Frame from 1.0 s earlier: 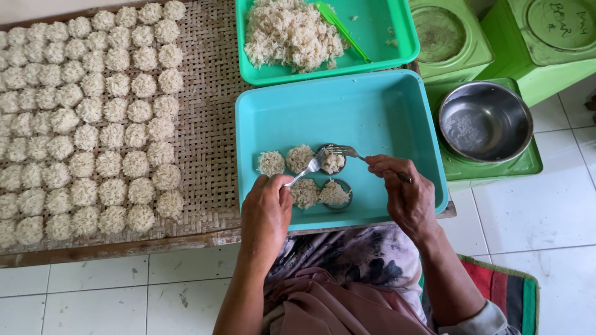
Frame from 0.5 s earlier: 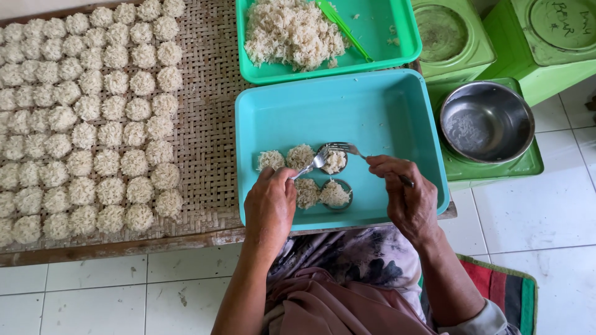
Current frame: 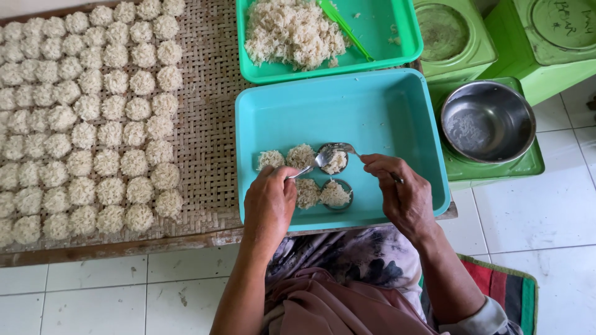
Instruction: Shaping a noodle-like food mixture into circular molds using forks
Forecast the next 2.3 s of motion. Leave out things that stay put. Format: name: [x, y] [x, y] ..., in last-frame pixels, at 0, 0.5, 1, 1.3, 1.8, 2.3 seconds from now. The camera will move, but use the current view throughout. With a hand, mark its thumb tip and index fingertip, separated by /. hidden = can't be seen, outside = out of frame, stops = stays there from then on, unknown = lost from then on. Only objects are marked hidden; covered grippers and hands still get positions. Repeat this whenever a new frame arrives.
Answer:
metal spoon: [314, 165] [313, 165] [313, 165] [315, 165] [311, 168] [301, 166]
metal fork: [359, 155] [365, 158] [365, 156] [361, 156] [379, 156] [374, 157]
left hand: [290, 184]/[296, 176] [291, 182]/[298, 175] [292, 183]/[298, 174] [291, 180]/[298, 172] [287, 183]/[295, 175] [275, 183]/[283, 175]
right hand: [382, 166]/[370, 169] [391, 164]/[377, 169] [392, 160]/[381, 164] [383, 160]/[371, 165] [411, 158]/[400, 162] [405, 158]/[393, 161]

